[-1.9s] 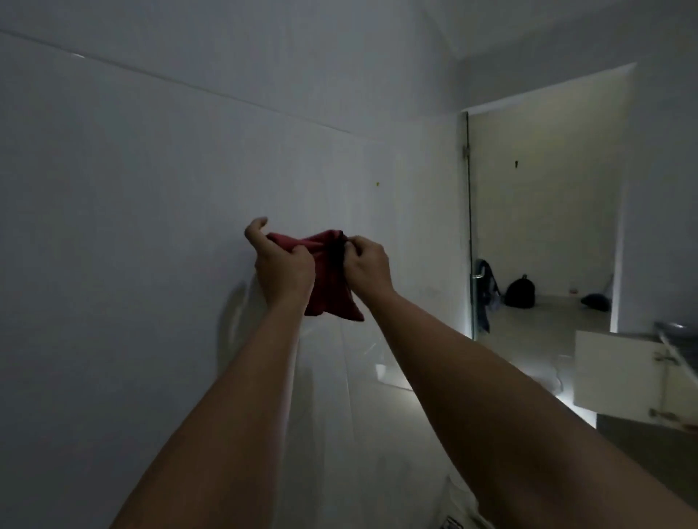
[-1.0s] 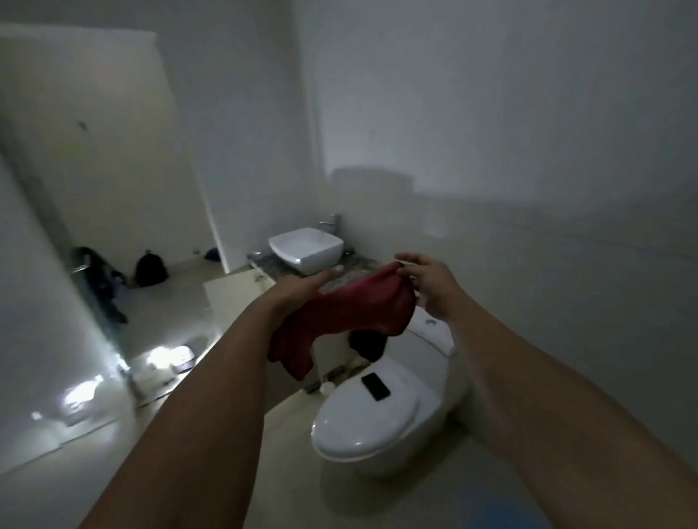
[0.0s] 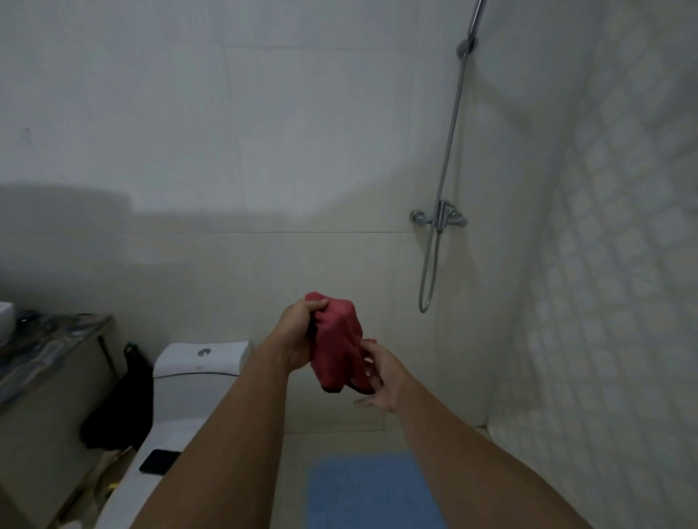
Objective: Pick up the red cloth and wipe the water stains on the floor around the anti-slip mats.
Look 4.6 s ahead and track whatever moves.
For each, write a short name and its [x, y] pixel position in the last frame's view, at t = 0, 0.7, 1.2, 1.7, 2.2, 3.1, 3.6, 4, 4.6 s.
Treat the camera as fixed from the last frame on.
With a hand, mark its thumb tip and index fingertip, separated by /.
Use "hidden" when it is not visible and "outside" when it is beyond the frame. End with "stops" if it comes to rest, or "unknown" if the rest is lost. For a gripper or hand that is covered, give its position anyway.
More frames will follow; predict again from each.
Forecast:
red cloth with black trim: [336, 344] [308, 341] [314, 341] [297, 363] [286, 361] [309, 352] [355, 321] [379, 321] [360, 380]
left hand: [330, 307]/[336, 309] [252, 308]/[250, 306] [246, 315]/[259, 303] [221, 336]/[231, 316] [198, 334]/[211, 330] [293, 306]/[291, 305] [348, 307]/[331, 302] [351, 305]/[341, 315] [327, 353]/[319, 360]
right hand: [354, 336]/[343, 353] [358, 312]/[354, 313] [371, 314]/[371, 309] [364, 351]/[354, 335] [359, 341]/[348, 332] [310, 305]/[306, 290] [350, 279]/[348, 289] [377, 282]/[370, 286] [351, 365]/[339, 376]

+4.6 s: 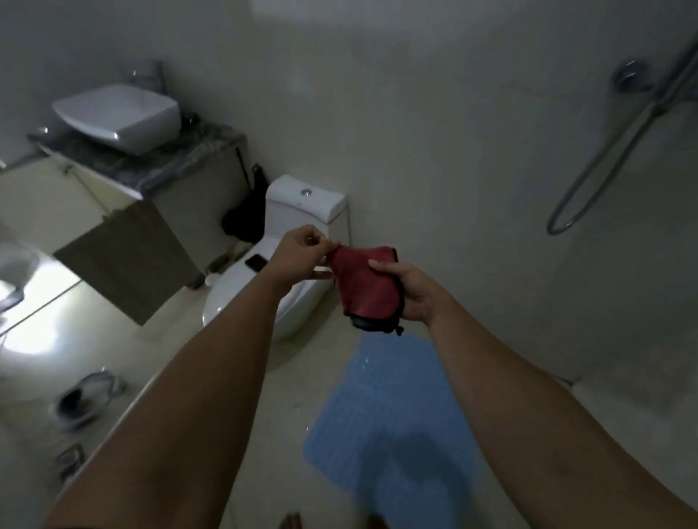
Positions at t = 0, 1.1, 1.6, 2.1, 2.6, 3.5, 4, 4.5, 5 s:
red cloth with black trim: [369, 288] [304, 365] [313, 380] [309, 408] [293, 441] [340, 355] [339, 354] [333, 334] [349, 335]
left hand: [337, 244]/[324, 248] [290, 444]/[285, 439] [288, 444]/[277, 435] [286, 448]/[277, 436] [269, 450]/[262, 442] [331, 398]/[326, 388] [334, 373]/[327, 364] stops
right hand: [366, 267]/[355, 273] [290, 372]/[295, 365] [308, 393]/[306, 383] [314, 423]/[305, 415] [300, 458]/[290, 451] [333, 364]/[334, 353] [334, 364]/[333, 355] [326, 343]/[325, 334] [344, 343]/[343, 334]

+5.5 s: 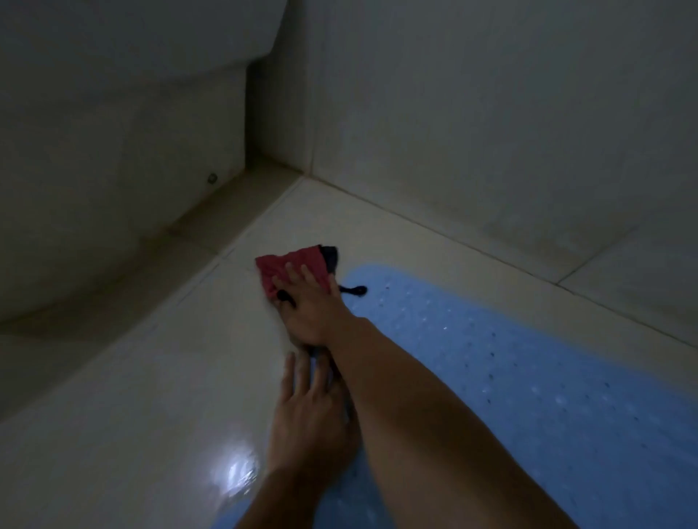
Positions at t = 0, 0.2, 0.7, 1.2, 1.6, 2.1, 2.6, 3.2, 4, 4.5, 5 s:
red cloth with black trim: [297, 273] [326, 251] [562, 301] [471, 284] [477, 285] [695, 363] outside outside hidden hidden hidden
left hand: [353, 404]/[339, 359] [363, 389]/[339, 352] [365, 388]/[343, 342] [363, 397]/[335, 350] [506, 485]/[484, 421] [517, 487]/[497, 417] [529, 486]/[499, 415] [552, 512]/[506, 415] outside outside outside
right hand: [279, 299]/[273, 279] [314, 270]/[307, 251] [542, 298]/[541, 287] [448, 301]/[446, 279] [457, 299]/[451, 280] [668, 360]/[659, 355] outside outside unknown

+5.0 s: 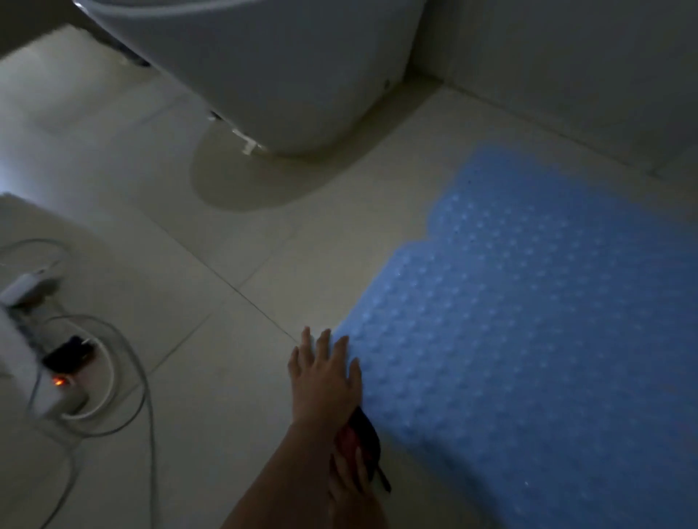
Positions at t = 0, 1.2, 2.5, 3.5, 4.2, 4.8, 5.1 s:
red cloth with black trim: [357, 445] [365, 245] hidden hidden hidden hidden hidden
left hand: [356, 364]/[343, 346] [354, 343]/[332, 312] unknown
right hand: [332, 475]/[335, 429] [359, 269]/[353, 249] unknown

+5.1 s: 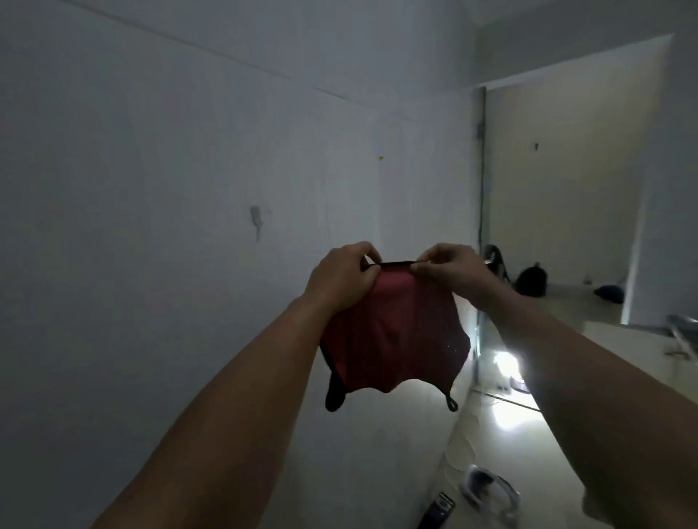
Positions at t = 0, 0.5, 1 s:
red cloth with black trim: [395, 329] [257, 287] [278, 292]
left hand: [381, 267]/[382, 263] [230, 220]/[234, 222] [266, 314]/[261, 282]
right hand: [411, 271]/[420, 270] [266, 211]/[274, 214] [279, 271]/[277, 268]

